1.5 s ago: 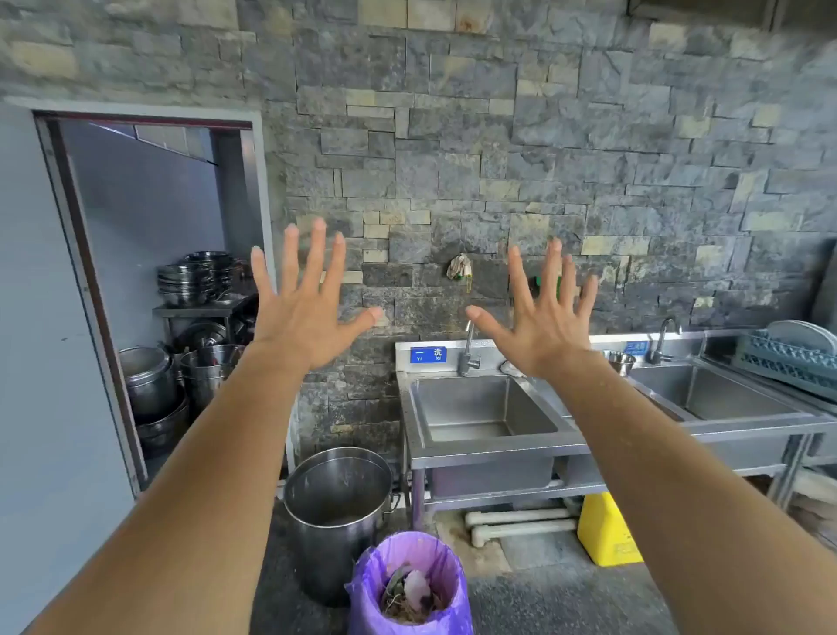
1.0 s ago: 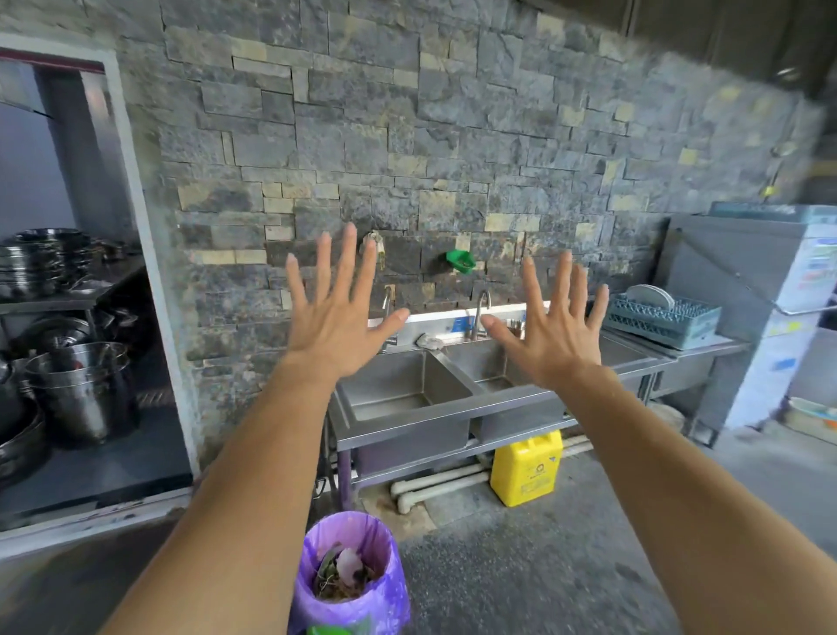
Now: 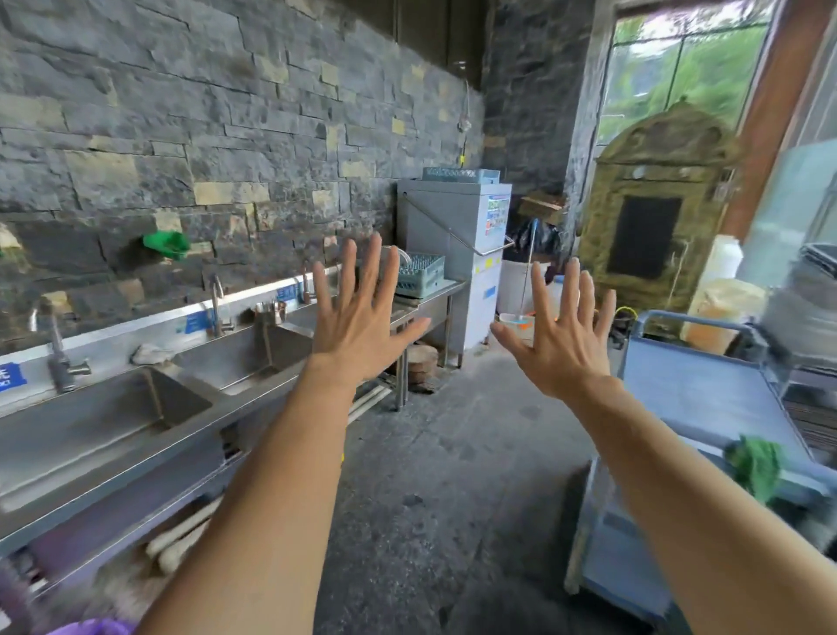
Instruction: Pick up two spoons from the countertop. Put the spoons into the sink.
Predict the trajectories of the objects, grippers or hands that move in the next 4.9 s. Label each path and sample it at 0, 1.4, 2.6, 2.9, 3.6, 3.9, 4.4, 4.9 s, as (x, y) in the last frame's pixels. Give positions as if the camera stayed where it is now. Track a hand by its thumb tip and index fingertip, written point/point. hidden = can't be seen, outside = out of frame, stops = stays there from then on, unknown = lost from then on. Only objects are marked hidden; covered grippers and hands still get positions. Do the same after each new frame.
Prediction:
left hand: (426, 314)/(388, 247) (835, 454)/(829, 394) outside outside outside outside outside outside
right hand: (497, 321)/(540, 267) outside outside outside outside outside outside outside

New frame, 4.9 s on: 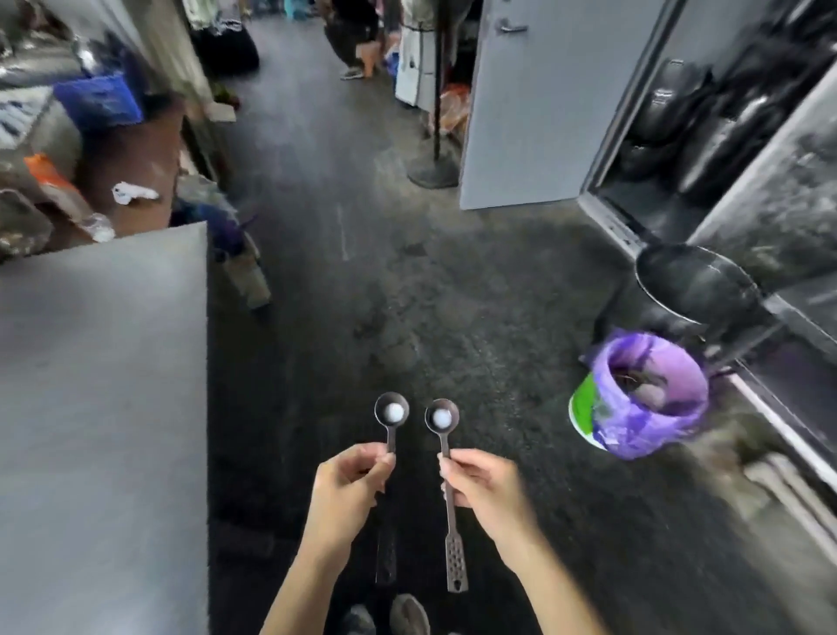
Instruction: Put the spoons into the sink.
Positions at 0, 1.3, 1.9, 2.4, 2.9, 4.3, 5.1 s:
dark brown long-handled spoon: (388, 487) (731, 382) outside outside outside outside outside
dark brown long-handled spoon: (449, 495) (790, 451) outside outside outside outside outside
left hand: (392, 459)/(399, 460) (762, 370)/(770, 366) outside outside outside outside outside
right hand: (438, 465)/(434, 459) (815, 435)/(823, 421) outside outside outside outside outside

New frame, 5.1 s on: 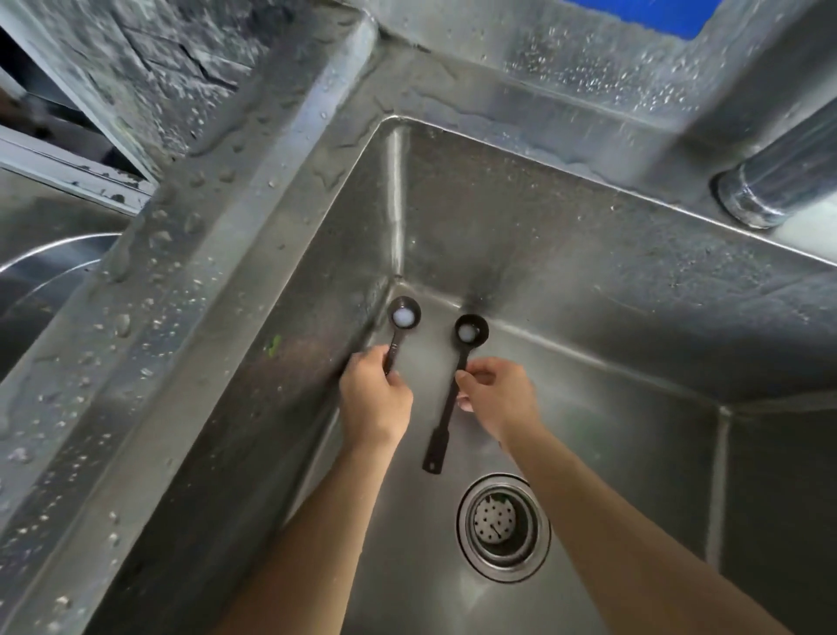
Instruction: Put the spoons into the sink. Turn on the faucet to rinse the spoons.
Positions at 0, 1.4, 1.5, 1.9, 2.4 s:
dark brown long-handled spoon: (388, 365) (382, 346) stops
dark brown long-handled spoon: (452, 394) (477, 385) stops
left hand: (388, 376)/(391, 353) outside outside outside outside
right hand: (459, 373)/(456, 374) (588, 344)/(570, 350) (658, 313)/(645, 310) outside outside

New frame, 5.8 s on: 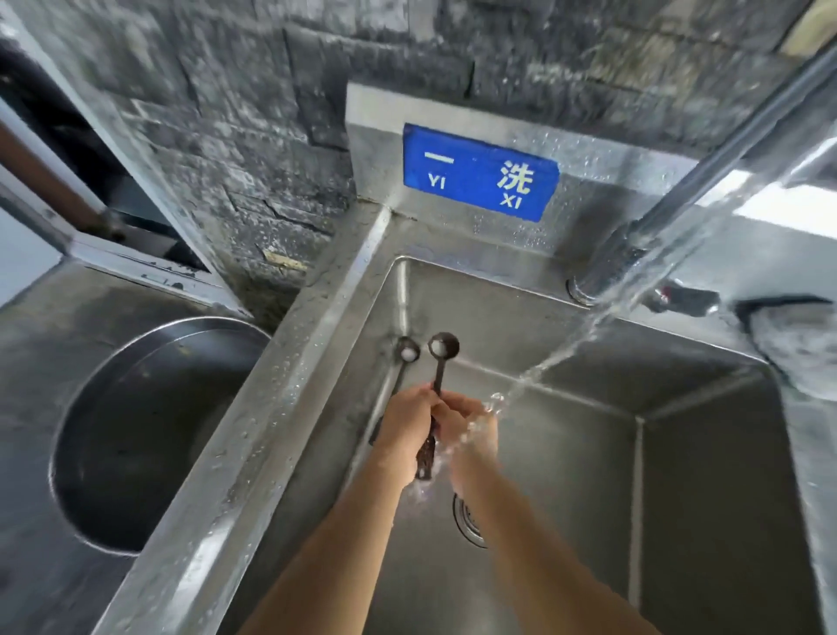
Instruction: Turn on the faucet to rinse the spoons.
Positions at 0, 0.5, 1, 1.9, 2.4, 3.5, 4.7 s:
dark brown long-handled spoon: (434, 406) outside hidden hidden hidden hidden hidden
left hand: (432, 409)/(454, 411) (479, 524)/(509, 518) (463, 544)/(499, 542) (483, 486)/(487, 453) (492, 487)/(504, 466) (512, 382)/(523, 369) (543, 442)/(551, 427)

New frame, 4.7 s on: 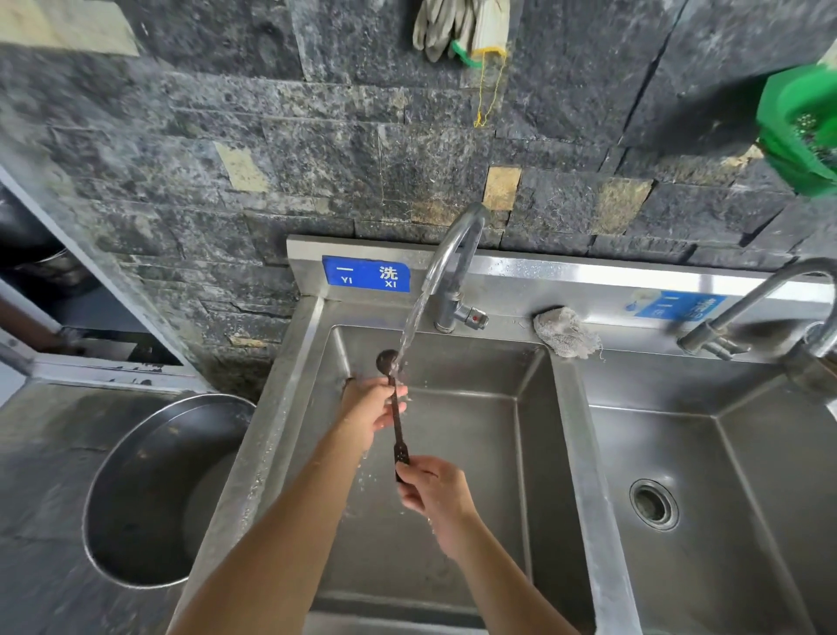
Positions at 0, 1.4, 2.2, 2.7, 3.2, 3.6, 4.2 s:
dark brown long-handled spoon: (396, 416) (393, 445) (391, 437) (381, 348) (384, 331) (399, 392) (405, 431)
left hand: (402, 395)/(402, 387) (392, 424)/(388, 409) (388, 419)/(386, 403) (382, 335)/(380, 324) (386, 314)/(381, 302) (398, 373)/(393, 359) (405, 408)/(403, 401)
right hand: (397, 475)/(394, 476) (399, 497)/(402, 510) (403, 499)/(397, 498) (388, 398)/(376, 395) (393, 365)/(380, 367) (400, 423)/(388, 422) (402, 474)/(403, 472)

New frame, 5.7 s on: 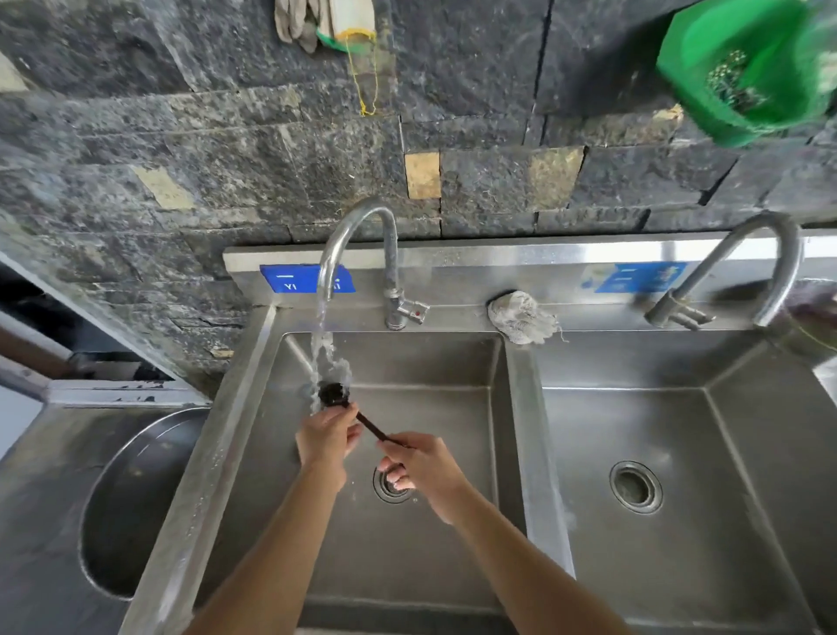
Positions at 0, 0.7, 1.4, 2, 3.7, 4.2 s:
dark brown long-handled spoon: (370, 426) (500, 392) (590, 402) (575, 422) (559, 422) (559, 422)
left hand: (357, 408)/(352, 411) (493, 381)/(497, 374) (590, 388)/(589, 375) (569, 413)/(578, 412) unknown
right hand: (385, 452)/(377, 459) (518, 433)/(514, 426) (588, 394)/(590, 402) (580, 426)/(579, 432) (594, 392)/(596, 391) unknown

